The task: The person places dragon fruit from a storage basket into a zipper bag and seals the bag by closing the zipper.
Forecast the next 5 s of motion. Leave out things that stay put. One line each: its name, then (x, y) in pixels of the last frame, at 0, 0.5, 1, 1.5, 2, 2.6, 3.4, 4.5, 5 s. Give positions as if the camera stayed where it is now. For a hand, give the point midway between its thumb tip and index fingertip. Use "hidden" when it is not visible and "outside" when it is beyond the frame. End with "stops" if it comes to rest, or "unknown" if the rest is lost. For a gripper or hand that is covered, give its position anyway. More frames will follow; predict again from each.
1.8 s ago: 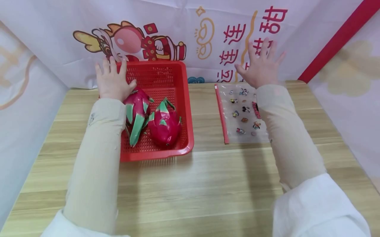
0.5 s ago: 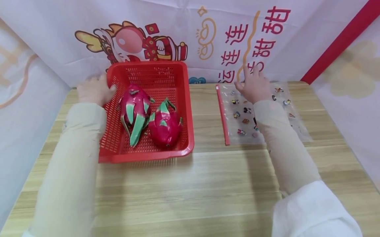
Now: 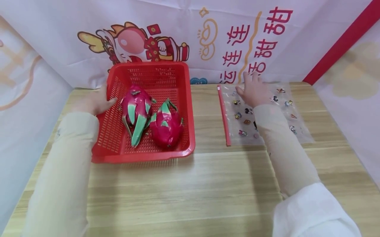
clear cartoon-printed zipper bag: (264, 113) (264, 113) (264, 113) (264, 113) (261, 111) (260, 110) (259, 109) (259, 106) (260, 104)
right hand: (237, 79) (228, 95) (220, 113) (220, 111) (221, 109) (222, 110) (223, 104) (223, 98) (224, 95)

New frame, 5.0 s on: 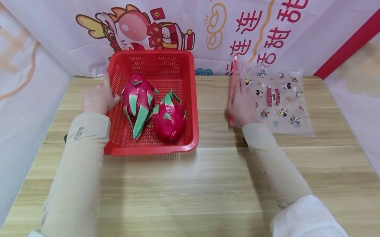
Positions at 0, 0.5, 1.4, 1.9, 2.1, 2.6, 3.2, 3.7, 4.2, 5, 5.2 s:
right hand: (231, 89) (234, 85) (233, 91) (235, 91) (237, 92) (238, 90) (240, 89) (242, 93) (240, 95) stops

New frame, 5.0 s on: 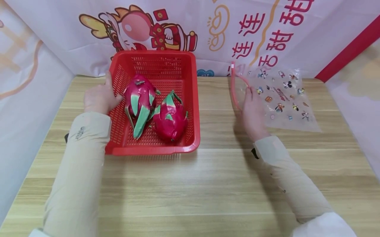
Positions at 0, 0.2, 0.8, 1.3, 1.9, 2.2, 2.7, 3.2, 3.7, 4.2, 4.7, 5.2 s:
left hand: (113, 83) (113, 82) (114, 82) (113, 81) (109, 79) (112, 76) (151, 77) (166, 95) (172, 100) (172, 102) (173, 104) (172, 101)

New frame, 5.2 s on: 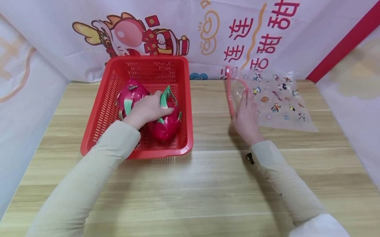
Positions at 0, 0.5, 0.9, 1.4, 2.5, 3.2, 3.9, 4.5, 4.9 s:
round pink dragon fruit: (164, 119) (164, 116) (165, 115) (165, 114) (166, 109) (164, 109) (166, 104) (162, 84) (165, 73)
left hand: (165, 104) (163, 101) (165, 109) (165, 112) (164, 108) (166, 108) (166, 104) (157, 88) (160, 77)

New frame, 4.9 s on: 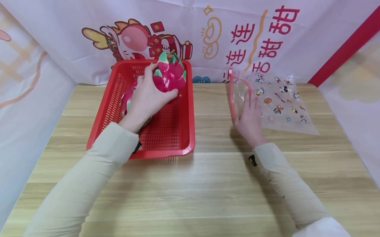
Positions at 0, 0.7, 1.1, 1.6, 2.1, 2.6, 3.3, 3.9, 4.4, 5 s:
round pink dragon fruit: (169, 76) (186, 80) (200, 88) (214, 98) (219, 104) (224, 105) (226, 101) (226, 99) (231, 95) (236, 95)
left hand: (164, 80) (181, 80) (195, 88) (208, 97) (216, 98) (221, 99) (223, 96) (221, 93) (227, 88) (232, 89)

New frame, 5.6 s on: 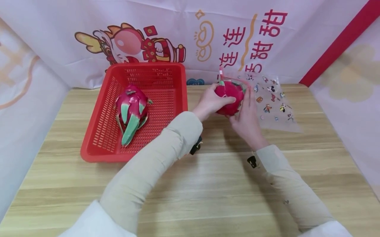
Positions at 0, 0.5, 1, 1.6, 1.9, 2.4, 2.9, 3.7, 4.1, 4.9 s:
round pink dragon fruit: (228, 97) (226, 101) (224, 104) (225, 105) (224, 105) (223, 103) stops
left hand: (225, 93) (224, 98) (221, 98) (220, 99) (217, 99) (216, 101) (218, 104) (217, 97) (217, 96) (219, 99)

